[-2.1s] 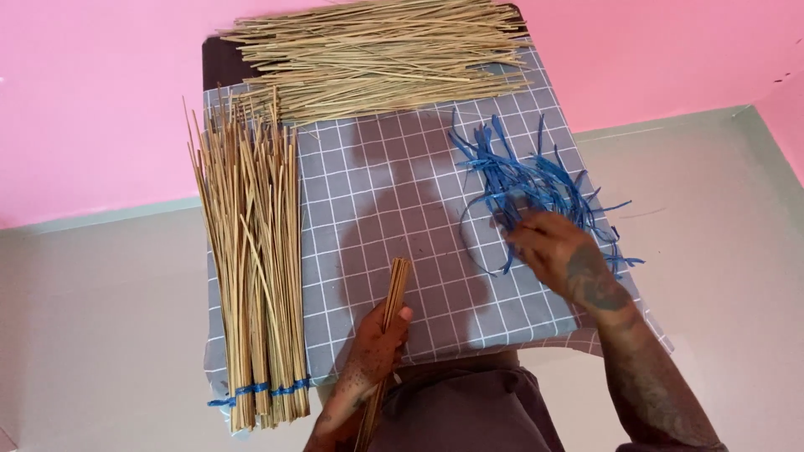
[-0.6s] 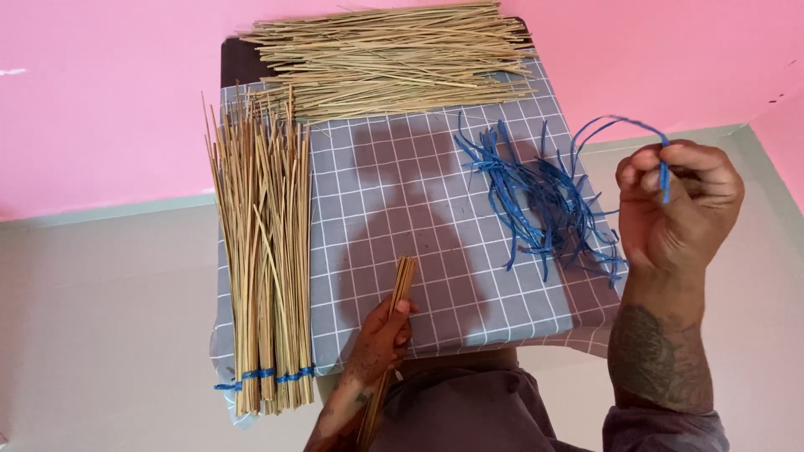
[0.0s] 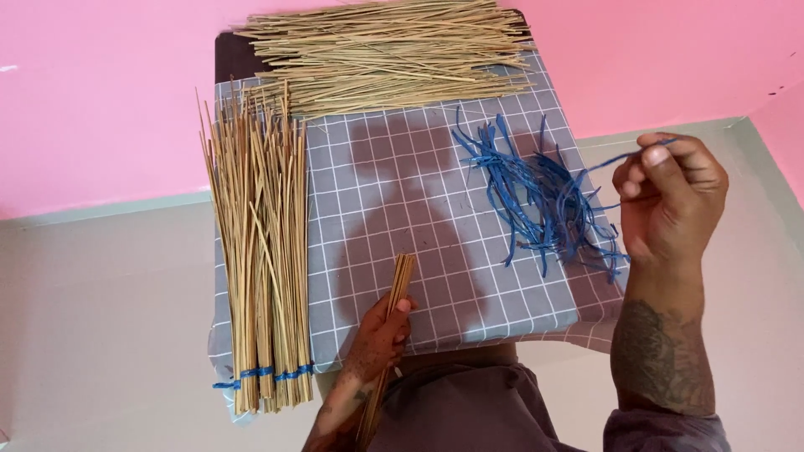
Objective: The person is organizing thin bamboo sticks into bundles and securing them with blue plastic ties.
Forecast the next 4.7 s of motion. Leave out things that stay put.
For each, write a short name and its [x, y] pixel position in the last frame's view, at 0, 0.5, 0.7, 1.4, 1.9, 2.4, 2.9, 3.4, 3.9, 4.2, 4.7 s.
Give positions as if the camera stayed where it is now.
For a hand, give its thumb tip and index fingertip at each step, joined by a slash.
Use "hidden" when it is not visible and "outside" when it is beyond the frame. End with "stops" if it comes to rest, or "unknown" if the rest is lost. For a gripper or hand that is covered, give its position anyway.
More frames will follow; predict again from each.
small bundle of bamboo sticks: [383, 367] [380, 367] [382, 369] [381, 366] [381, 377] [379, 388] [385, 391] [384, 387] [386, 387] [384, 386] [386, 392]
blue plastic tie: [603, 164] [538, 220] [520, 235] [631, 135] [469, 270] [409, 285] [438, 331] [437, 335] [461, 342] [460, 344] [455, 350]
left hand: [406, 303]/[418, 309] [405, 304]/[416, 308] [408, 306]/[419, 311] [405, 303]/[416, 309] [392, 296]/[423, 294] [392, 297]/[414, 285] [401, 303]/[427, 308] [409, 304]/[422, 319] [403, 290]/[424, 321] [402, 294]/[421, 310] [396, 302]/[413, 319]
right hand: [654, 147]/[657, 143] [635, 184]/[655, 158] [527, 268]/[511, 255] [721, 117]/[724, 113] [481, 263]/[476, 249] [413, 287]/[426, 242] [406, 289]/[405, 270] [408, 292]/[404, 279] [410, 291]/[401, 258] [409, 291]/[397, 265] [412, 291]/[410, 252]

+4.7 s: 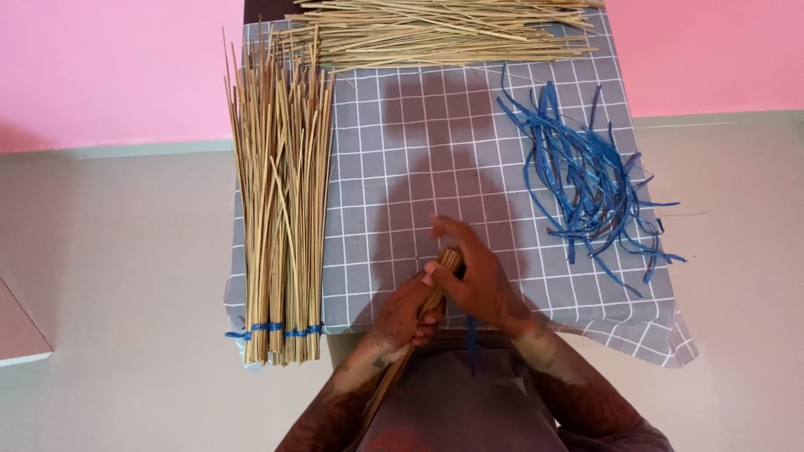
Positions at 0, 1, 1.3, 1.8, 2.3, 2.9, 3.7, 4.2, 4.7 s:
small bundle of bamboo sticks: [398, 360] [397, 358] [395, 357] [400, 360] [406, 360] [405, 366] [401, 354] [396, 353] [423, 365]
blue plastic tie: [471, 326] [421, 264] [427, 272] [441, 284] [442, 292] [443, 288] [427, 285] [423, 287] [467, 297]
left hand: [415, 274]/[431, 292] [413, 255]/[435, 295] [403, 257]/[431, 294] [419, 269]/[449, 289] [424, 276]/[445, 265] [425, 273]/[439, 276] [402, 265]/[420, 278] [402, 267]/[417, 280] [449, 280]/[467, 292]
right hand: [433, 263]/[434, 223] [424, 272]/[425, 268] [433, 275]/[438, 265] [462, 275]/[459, 277] [458, 263]/[451, 260] [417, 267]/[413, 267] [458, 289]/[453, 300] [461, 289]/[455, 294] [458, 279]/[454, 276]

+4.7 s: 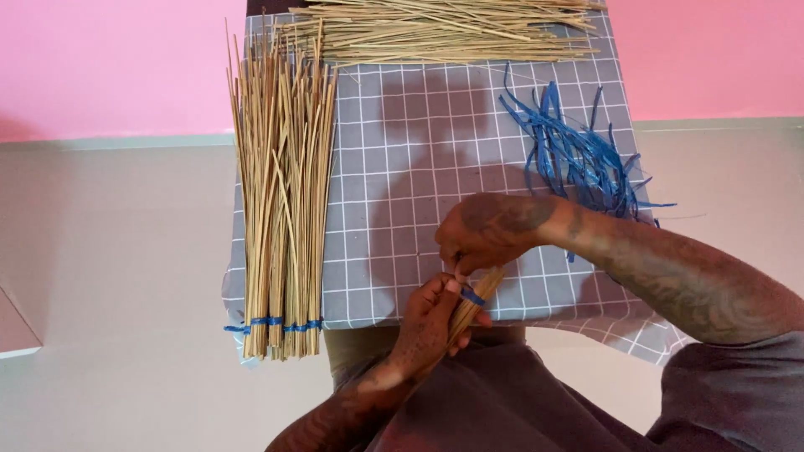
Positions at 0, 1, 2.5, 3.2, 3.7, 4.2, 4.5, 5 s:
small bundle of bamboo sticks: [427, 364] [400, 345] [388, 370] [414, 345] [490, 233] [490, 185] [491, 160] [519, 167]
blue plastic tie: [472, 296] [430, 273] [441, 285] [487, 263] [548, 109] [419, 79] [341, 61] [395, 238]
left hand: [454, 279]/[472, 291] [416, 267]/[420, 272] [431, 287]/[436, 276] [449, 277]/[477, 253] [539, 167]/[558, 104] unknown
right hand: [463, 278]/[459, 275] [451, 269]/[448, 274] [459, 290]/[456, 281] [508, 271]/[520, 267] [565, 107]/[579, 116] [567, 128]/outside [479, 199]/[448, 109] [476, 191]/[478, 191]

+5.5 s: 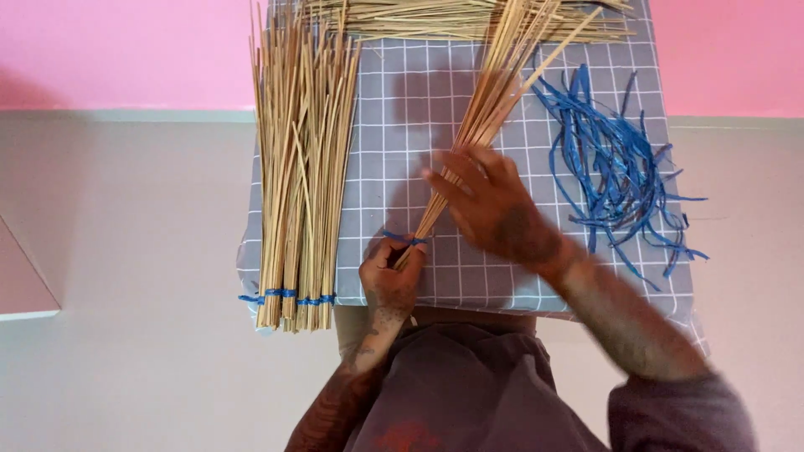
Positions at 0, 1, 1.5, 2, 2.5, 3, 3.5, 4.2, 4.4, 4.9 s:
small bundle of bamboo sticks: [477, 133] [495, 156] stops
blue plastic tie: [412, 240] [438, 247] [442, 251] [444, 249] [452, 253] [453, 259] [461, 258] stops
left hand: [419, 244]/[408, 246] [440, 252]/[438, 248] [442, 251]/[445, 248] [450, 255]/[448, 249] [449, 249]/[446, 244] [451, 248]/[447, 245] [457, 254]/[453, 252] stops
right hand: [443, 193]/[428, 180] [448, 243]/[442, 240] [454, 243]/[447, 242] [442, 260]/[447, 240] [456, 255]/[452, 253] [465, 261]/[461, 257] [472, 260]/[469, 260] [487, 262]/[496, 271] [482, 267]/[491, 286] [474, 276]/[472, 263]

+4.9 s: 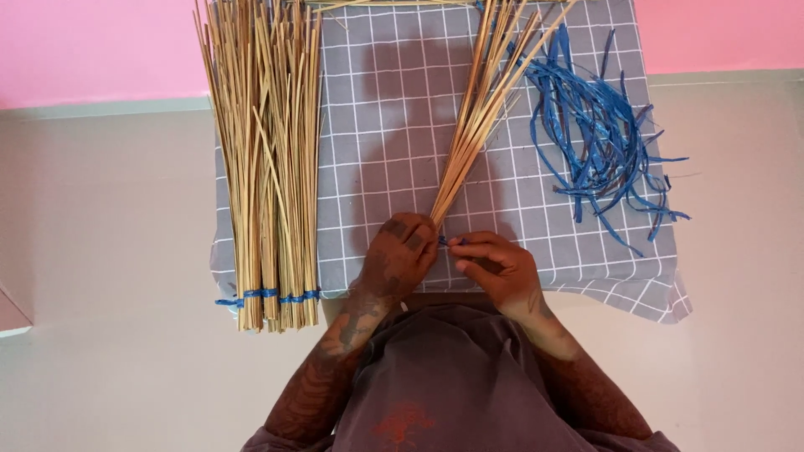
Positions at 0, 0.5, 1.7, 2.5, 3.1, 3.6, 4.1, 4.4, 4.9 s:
right hand: [456, 262]/[453, 249] [454, 258]/[451, 252] [460, 258]/[472, 273] [462, 257]/[481, 217] [466, 255]/[477, 253] [469, 284]/[467, 280] [448, 265]/[451, 264] [452, 272]/[458, 265] [454, 259]/[445, 256]

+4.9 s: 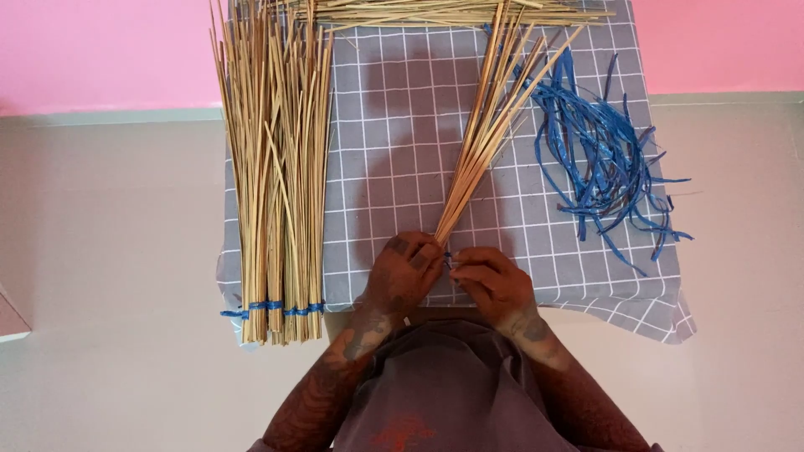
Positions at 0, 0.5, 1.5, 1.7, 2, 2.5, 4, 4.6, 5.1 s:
blue plastic tie: [448, 256] [449, 258] [451, 248] [452, 250] [454, 252] [455, 240] [446, 252] [444, 249] [444, 256]
left hand: [445, 257]/[438, 255] [447, 259]/[442, 254] [450, 253]/[448, 250] [450, 251]/[451, 249] [449, 250]/[451, 251] [455, 253]/[452, 250] [453, 259]/[442, 244] [451, 253]/[441, 254] [425, 250]/[422, 253]
right hand: [458, 271]/[450, 268] [453, 263]/[449, 266] [456, 244]/[451, 244] [458, 243]/[455, 243] [456, 260]/[453, 266] [459, 244]/[460, 237] [458, 250]/[458, 257] [454, 249]/[452, 250] [457, 256]/[456, 263]

